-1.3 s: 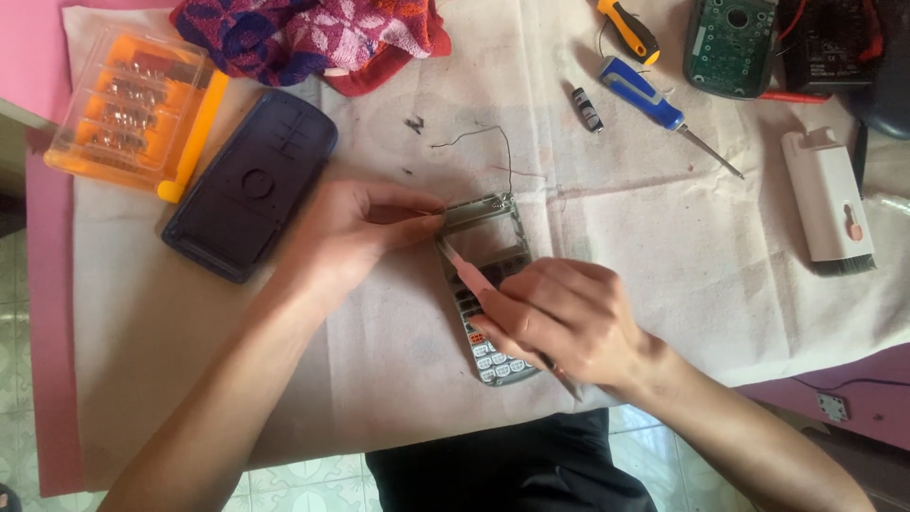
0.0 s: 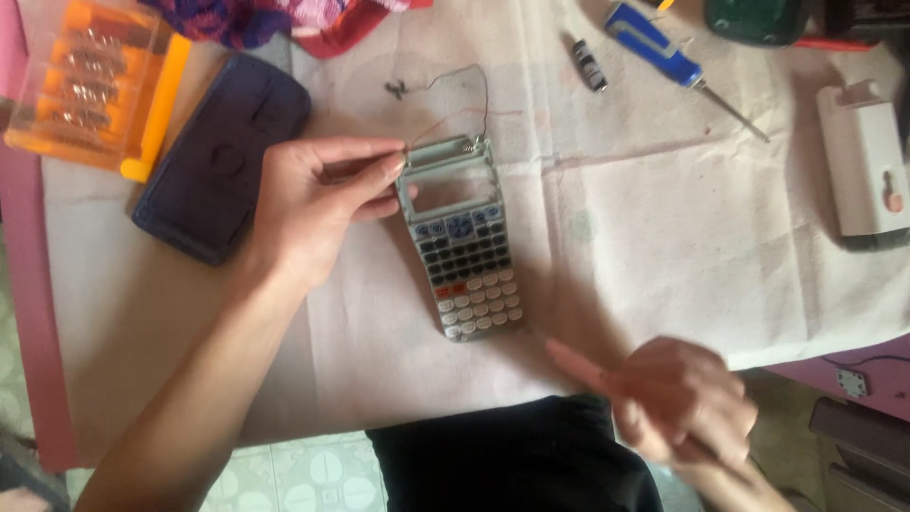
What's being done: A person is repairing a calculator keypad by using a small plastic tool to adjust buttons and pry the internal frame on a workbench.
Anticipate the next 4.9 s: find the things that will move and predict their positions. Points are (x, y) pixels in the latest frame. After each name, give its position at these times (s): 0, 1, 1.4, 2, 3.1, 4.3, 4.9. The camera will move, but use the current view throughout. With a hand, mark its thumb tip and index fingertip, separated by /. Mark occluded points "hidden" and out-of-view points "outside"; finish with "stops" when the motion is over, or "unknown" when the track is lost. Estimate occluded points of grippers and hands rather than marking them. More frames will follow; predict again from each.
pink pry tool: (604, 381) (520, 433) (629, 356) (671, 236) stops
calculator front frame with keypad: (461, 242) (462, 248) (468, 243) (457, 255) (456, 270) (450, 261) (448, 257)
right hand: (609, 382)/(614, 389) (508, 450)/(519, 434) (623, 327)/(615, 341) (676, 134)/(719, 171) (686, 15)/outside (595, 61)/(569, 39) (647, 217)/(677, 195)

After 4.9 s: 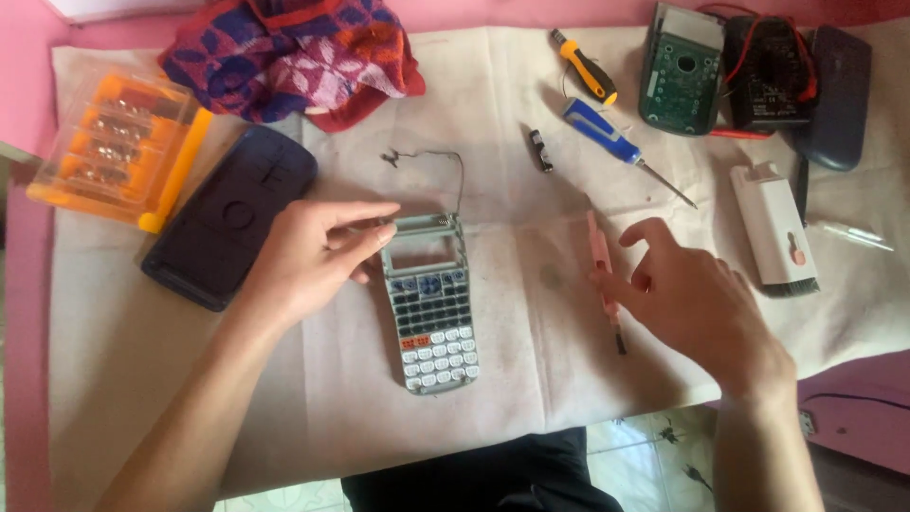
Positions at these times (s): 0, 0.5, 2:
small black battery: (540, 149) (540, 149) (484, 203)
left hand: (392, 235)/(400, 208) (395, 251)/(408, 217) (397, 253)/(394, 242)
right hand: (597, 269)/(620, 251) (602, 238)/(622, 248) (467, 216)/(480, 186)

